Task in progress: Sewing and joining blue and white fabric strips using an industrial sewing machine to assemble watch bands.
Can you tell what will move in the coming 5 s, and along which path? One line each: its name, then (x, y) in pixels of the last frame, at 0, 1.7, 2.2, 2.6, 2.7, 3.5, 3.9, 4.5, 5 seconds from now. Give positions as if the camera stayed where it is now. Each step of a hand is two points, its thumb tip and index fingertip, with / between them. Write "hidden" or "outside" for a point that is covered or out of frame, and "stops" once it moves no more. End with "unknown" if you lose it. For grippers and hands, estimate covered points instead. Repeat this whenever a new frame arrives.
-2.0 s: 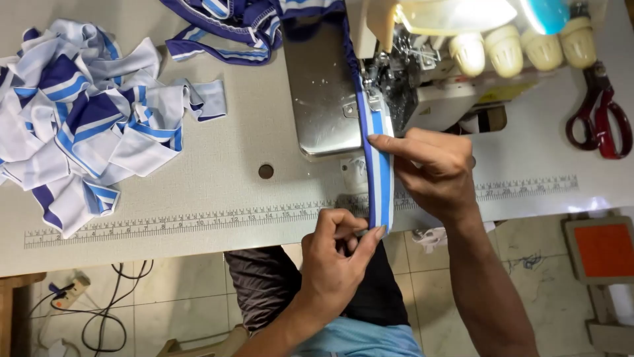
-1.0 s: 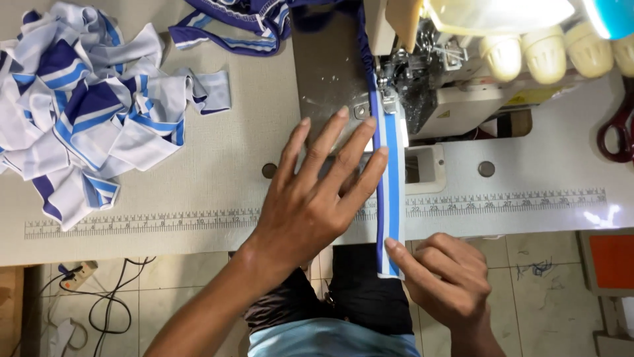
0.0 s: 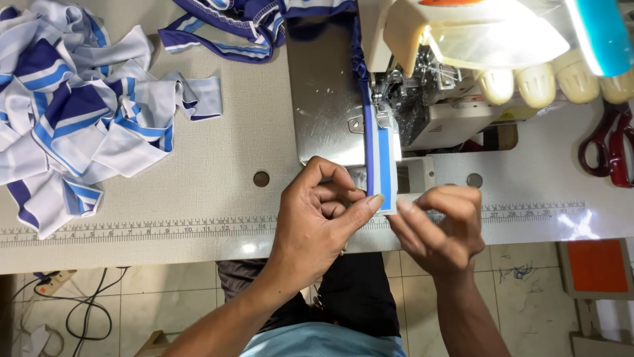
purple, white and blue striped fabric strip: (378, 149) outside outside outside outside (337, 29) stops
purple, white and blue striped fabric strip: hidden hidden hidden hidden hidden (177, 182) (242, 245) (205, 280) outside
left hand: (379, 200)/(350, 194) outside outside outside outside (257, 209)/(263, 208) outside outside/(240, 353) outside
right hand: (392, 204)/(406, 204) (479, 209)/(479, 192) (490, 209)/(486, 200) (495, 203)/(489, 202) (491, 204)/(475, 224) (477, 224)/(483, 197) outside/(299, 329) outside (397, 345)/(393, 324)

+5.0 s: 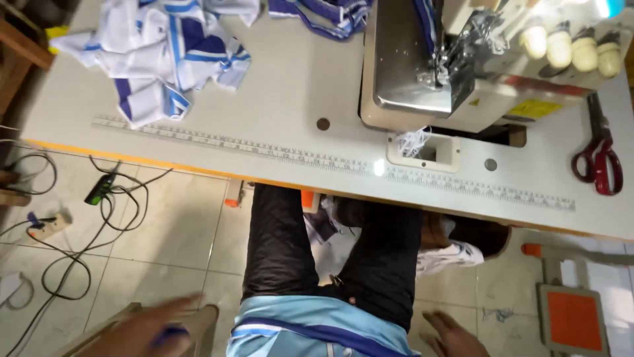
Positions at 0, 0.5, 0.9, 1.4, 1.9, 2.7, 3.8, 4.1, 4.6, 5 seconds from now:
purple, white and blue striped fabric strip: hidden (328, 249) (376, 277) (407, 230) (391, 201) (447, 167) (431, 154) (425, 142) stops
left hand: (188, 341)/(199, 302) (311, 179)/(293, 177) (358, 276)/(369, 239) (389, 226)/(392, 227) (382, 224)/(372, 207) (474, 135)/(480, 137) (457, 99)/(449, 112) (427, 89)/(431, 80) (428, 90)/(422, 10) (388, 97)/(379, 39)
right hand: (396, 334)/(393, 316) (339, 287)/(331, 285) (399, 285)/(393, 295) (492, 234)/(430, 205) (416, 211)/(411, 213) (414, 204)/(475, 147) (418, 197)/(457, 166) (413, 170)/(429, 155) (421, 152)/(429, 143) (429, 135)/(436, 125)

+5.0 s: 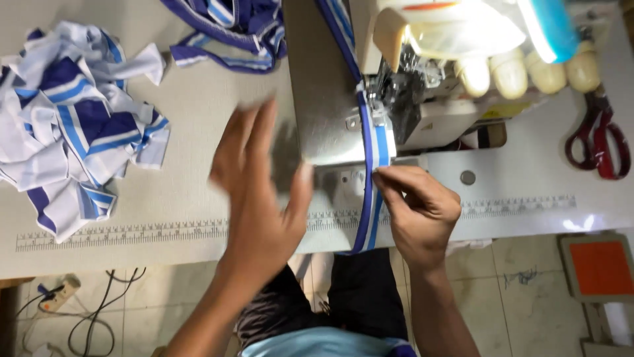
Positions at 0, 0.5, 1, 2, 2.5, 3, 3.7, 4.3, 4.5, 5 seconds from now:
purple, white and blue striped fabric strip: (372, 193) (366, 209) (367, 300) (385, 291) (375, 264) (377, 247) (378, 246) (380, 214) (378, 198) (382, 182)
left hand: (307, 169)/(271, 109) (302, 312)/(308, 301) outside (344, 222)/(403, 248) (318, 183)/(381, 208) (339, 191)/(372, 188) (376, 266)/(364, 248) (340, 169)/(383, 165) (339, 175)/(381, 164) (338, 249)/(352, 234)
right hand: (376, 182)/(381, 172) (337, 265)/(338, 240) outside outside outside outside/(372, 347) (380, 337)/(377, 333) (379, 304)/(372, 292) (382, 253)/(371, 253) (396, 174)/(383, 173)

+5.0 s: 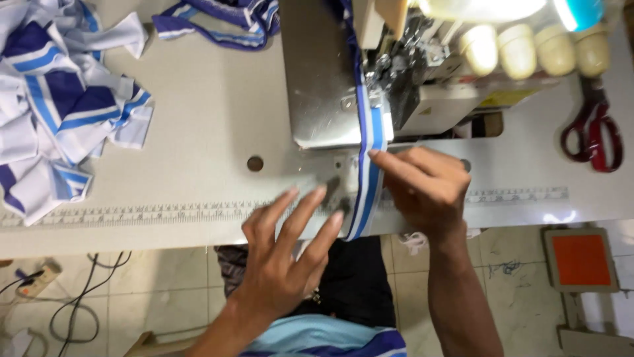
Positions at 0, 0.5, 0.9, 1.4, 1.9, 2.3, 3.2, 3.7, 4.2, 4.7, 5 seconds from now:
purple, white and blue striped fabric strip: (371, 164) (357, 190) (365, 225) (362, 235) (369, 226) (370, 202) (369, 160) (367, 186) (374, 190) (375, 157) (372, 133)
left hand: (323, 232)/(337, 217) (274, 318)/(284, 302) (321, 320)/(322, 295) outside/(331, 353) (339, 297)/(351, 290) (291, 155)/(377, 152) (364, 215)/(340, 198) (370, 309)/(342, 298) (338, 201)/(366, 184) (319, 162)/(367, 141) (369, 205)/(346, 189)
right hand: (386, 156)/(372, 154) (357, 248)/(347, 223) (342, 355)/(328, 356) outside/(341, 335) (370, 343)/(365, 336) (365, 340)/(364, 319) (381, 149)/(374, 141) (384, 237)/(388, 234) (379, 276)/(372, 280) (377, 223)/(371, 222) (380, 165)/(375, 163)

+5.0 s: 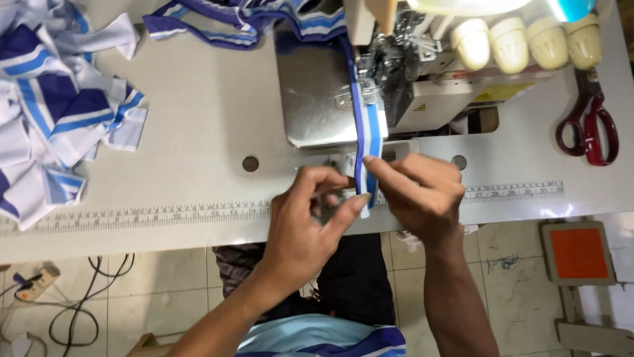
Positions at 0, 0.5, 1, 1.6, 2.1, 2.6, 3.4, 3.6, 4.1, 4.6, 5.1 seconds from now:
purple, white and blue striped fabric strip: (367, 129) (362, 135) (364, 136) (366, 111) outside hidden hidden hidden hidden hidden outside
purple, white and blue striped fabric strip: (347, 347) (347, 347) (347, 347) (347, 347) (336, 346) (331, 346) (350, 298) (340, 302) (415, 307) (427, 344) outside
left hand: (364, 202)/(341, 186) (367, 210)/(339, 203) (370, 210)/(344, 196) (352, 157)/(367, 146) (339, 134)/(356, 112) (281, 339)/(285, 314) (292, 293)/(288, 292) (292, 311)/(292, 299) (410, 312)/(412, 305) (415, 339)/(418, 324) (382, 348)/(379, 342)
right hand: (375, 162)/(370, 159) (380, 187)/(389, 182) (376, 206)/(388, 223) (386, 167)/(386, 170) (378, 131)/(380, 117) (406, 344)/(401, 321) (477, 321)/(473, 304) (434, 312)/(429, 290) (434, 307)/(457, 277) (417, 333)/(443, 309) (360, 324)/(422, 273)

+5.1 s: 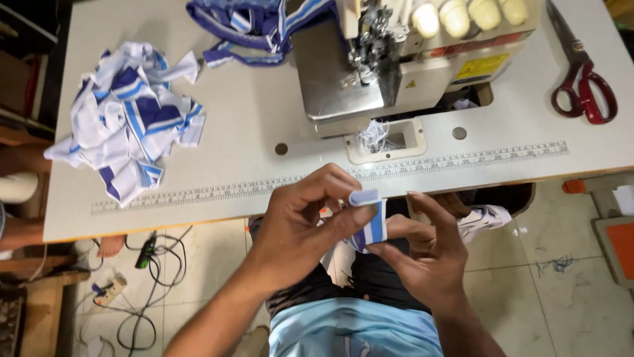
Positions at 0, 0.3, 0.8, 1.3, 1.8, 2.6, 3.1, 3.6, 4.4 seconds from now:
purple, white and blue striped fabric strip: (369, 226) (368, 222) (372, 128) (369, 127) (365, 136) (366, 196) (378, 229) (379, 188) (379, 176)
left hand: (370, 212)/(369, 211) (364, 187)/(372, 196) (356, 101)/(361, 87) (355, 84)/(326, 19) (357, 78)/(327, 20) (330, 255)/(334, 241) (385, 296)/(362, 297) (371, 279)/(365, 272) (367, 121)/(368, 121)
right hand: (372, 249)/(416, 195) (382, 249)/(413, 195) (374, 169)/(398, 129) (376, 149)/(399, 119) (371, 142)/(392, 126) (349, 288)/(342, 284) outside (381, 278)/(380, 274) (389, 288)/(401, 296)

